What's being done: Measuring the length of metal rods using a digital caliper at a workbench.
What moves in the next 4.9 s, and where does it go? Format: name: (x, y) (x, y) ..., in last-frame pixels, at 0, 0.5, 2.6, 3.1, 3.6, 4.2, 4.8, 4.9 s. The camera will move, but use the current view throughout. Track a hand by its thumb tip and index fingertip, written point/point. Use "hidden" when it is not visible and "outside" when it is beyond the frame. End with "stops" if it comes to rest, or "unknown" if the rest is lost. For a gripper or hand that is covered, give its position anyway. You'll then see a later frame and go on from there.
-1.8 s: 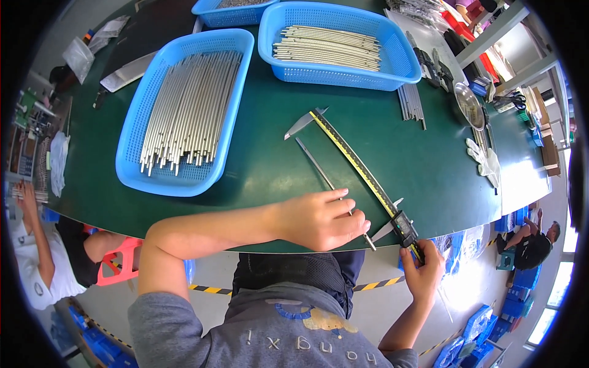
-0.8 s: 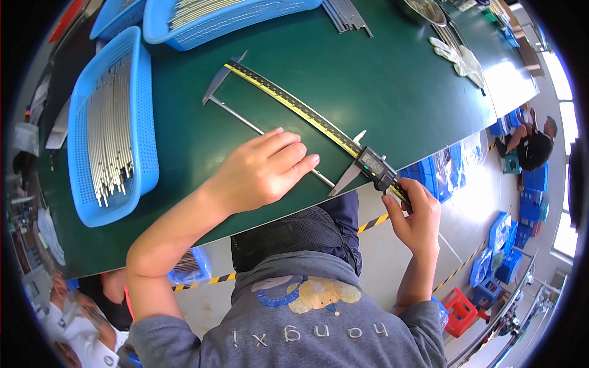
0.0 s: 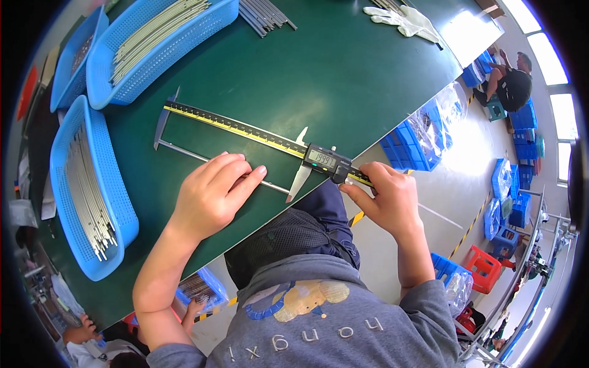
digital caliper: (271, 141) (270, 122) (281, 120) (267, 131) (276, 142) (286, 129) (294, 128) (293, 129)
thin metal rod: (222, 166) (139, 48) hidden hidden hidden hidden hidden hidden
left hand: (246, 186)/(260, 171) (162, 44)/(183, 12) (264, 184)/(275, 169) (254, 185)/(265, 169) (260, 190)/(269, 180) (273, 185)/(276, 173) (274, 188)/(276, 177) (273, 188)/(272, 179)
right hand: (343, 189)/(364, 179) (345, 160)/(365, 153) (360, 172)/(376, 162) (350, 177)/(366, 164) (350, 187)/(364, 172) (364, 187)/(372, 171) stops

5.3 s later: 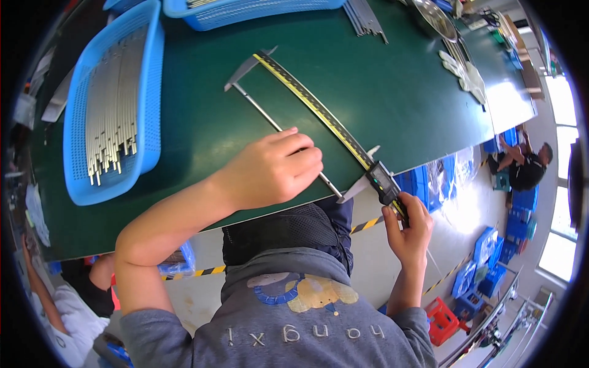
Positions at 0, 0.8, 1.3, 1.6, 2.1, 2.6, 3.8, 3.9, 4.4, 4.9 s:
digital caliper: (342, 134) (331, 136) (325, 139) (338, 122) (335, 103) (338, 102) (337, 113) (337, 113) (339, 116) (334, 134)
thin metal rod: (289, 137) (284, 140) (280, 141) (295, 17) outside hidden hidden hidden hidden hidden
thin metal rod: hidden hidden hidden hidden hidden hidden (295, 143) (294, 139) (288, 136) (282, 133)
left hand: (308, 174)/(310, 169) (300, 170)/(306, 163) (290, 169)/(304, 162) (298, 33)/(324, 19) outside (129, 62)/(124, 70) (321, 187)/(328, 181) (319, 184)/(328, 177) (316, 176)/(318, 168) (303, 169)/(315, 161)
right hand: (385, 208)/(399, 197) (373, 210)/(392, 208) (370, 210)/(386, 204) (384, 183)/(399, 179) (394, 174)/(407, 172) (395, 172)/(410, 173) (392, 188)/(405, 183) (392, 188)/(405, 183) (391, 193)/(404, 186) (379, 208)/(394, 198)

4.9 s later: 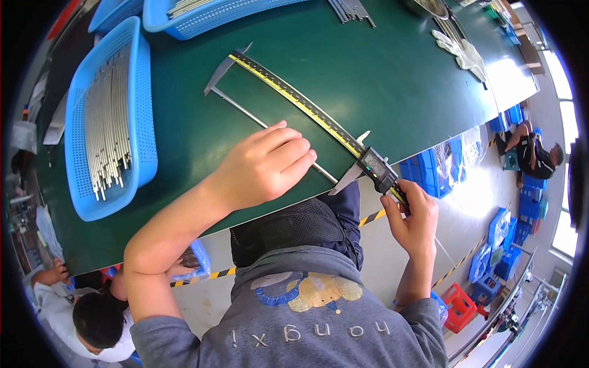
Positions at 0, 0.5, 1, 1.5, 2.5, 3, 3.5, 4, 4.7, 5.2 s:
digital caliper: (329, 126) (322, 125) (318, 129) (311, 106) (326, 102) (332, 110) (329, 109) (333, 112) (328, 125) (320, 127)
thin metal rod: (274, 132) (271, 135) (265, 138) outside outside outside hidden hidden hidden hidden
thin metal rod: hidden hidden hidden hidden (120, 116) (301, 145) (291, 139) (285, 135) (275, 137) (271, 139)
left hand: (299, 165)/(310, 157) (294, 164)/(308, 156) (286, 164)/(299, 156) outside (117, 79)/(115, 89) (334, 187)/(353, 176) (327, 183)/(337, 171) (321, 175)/(329, 165) (303, 172)/(317, 164) (301, 172)/(310, 163)
right hand: (383, 197)/(397, 186) (375, 194)/(396, 189) (369, 195)/(390, 194) (382, 171)/(399, 166) (391, 168)/(410, 167) (397, 182)/(410, 171) (397, 183)/(410, 171) (397, 187)/(410, 174) (385, 196)/(400, 184) (376, 195)/(396, 193)

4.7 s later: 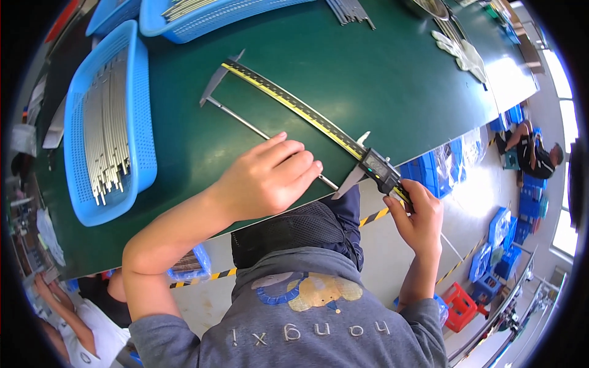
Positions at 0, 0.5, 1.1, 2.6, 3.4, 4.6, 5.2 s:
digital caliper: (328, 128) (319, 130) (314, 129) (325, 102) (341, 118) (335, 122) (334, 123)
thin metal rod: hidden hidden hidden (120, 125) (298, 146) (287, 142) (285, 142)
left hand: (302, 176)/(316, 168) (300, 176)/(309, 167) (288, 164)/(297, 156) (122, 89)/(120, 96) (332, 195)/(343, 185) (325, 182)/(331, 174) (326, 183)/(327, 174)
right hand: (384, 198)/(400, 186) (375, 198)/(395, 196) (370, 194)/(392, 188) (391, 162)/(411, 161) (400, 192)/(414, 180) (395, 199)/(406, 186) (393, 195)/(407, 184)

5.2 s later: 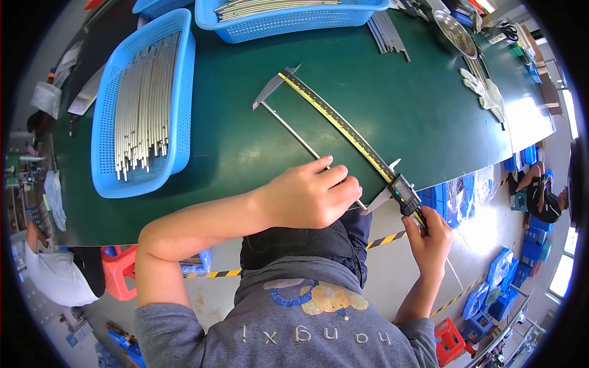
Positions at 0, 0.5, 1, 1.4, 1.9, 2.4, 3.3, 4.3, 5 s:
digital caliper: (360, 144) (360, 146) (355, 151) (349, 154) (347, 150) (353, 134) (356, 123) (368, 137) (369, 147)
thin metal rod: (315, 155) (315, 154) (309, 154) (305, 157) (307, 153) outside outside hidden hidden
thin metal rod: hidden hidden hidden hidden hidden hidden hidden (134, 71) (329, 161)
left hand: (347, 199)/(350, 190) (344, 197)/(349, 189) (334, 192)/(348, 186) (323, 193)/(340, 185) (324, 183)/(336, 177) outside outside (142, 49)/(137, 45) (346, 198)/(352, 194)
right hand: (405, 220)/(419, 211) (407, 223)/(420, 212) (399, 223)/(413, 216) (391, 222)/(408, 220) (387, 220)/(407, 215) (400, 196)/(418, 197) (406, 189)/(423, 189) (413, 207)/(427, 205) (411, 219)/(425, 210)

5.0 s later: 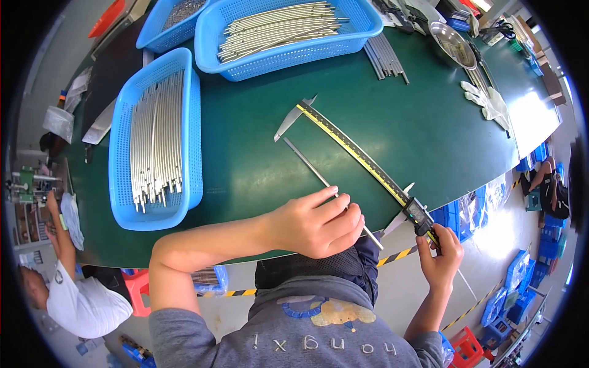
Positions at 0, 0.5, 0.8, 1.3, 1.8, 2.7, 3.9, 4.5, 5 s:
digital caliper: (375, 169) (375, 169) (375, 170) (375, 176) (368, 177) (362, 178) (366, 176) (361, 181) (357, 162)
thin metal rod: (333, 190) (332, 182) (334, 182) (333, 181) (326, 182) (322, 183) (325, 182) (321, 186) (334, 188)
left hand: (351, 224)/(356, 220) (352, 218)/(354, 209) (351, 218)/(353, 208) (347, 216)/(349, 207) (337, 207)/(345, 203) (324, 194)/(341, 188) (330, 194)/(342, 193) (324, 196)/(340, 190) (337, 201)/(348, 195)
right hand: (419, 238)/(432, 227) (419, 240)/(432, 229) (418, 240)/(430, 230) (417, 242)/(431, 233) (406, 244)/(425, 240) (397, 243)/(416, 241) (407, 244)/(424, 240) (396, 247)/(416, 241) (409, 221)/(426, 217)

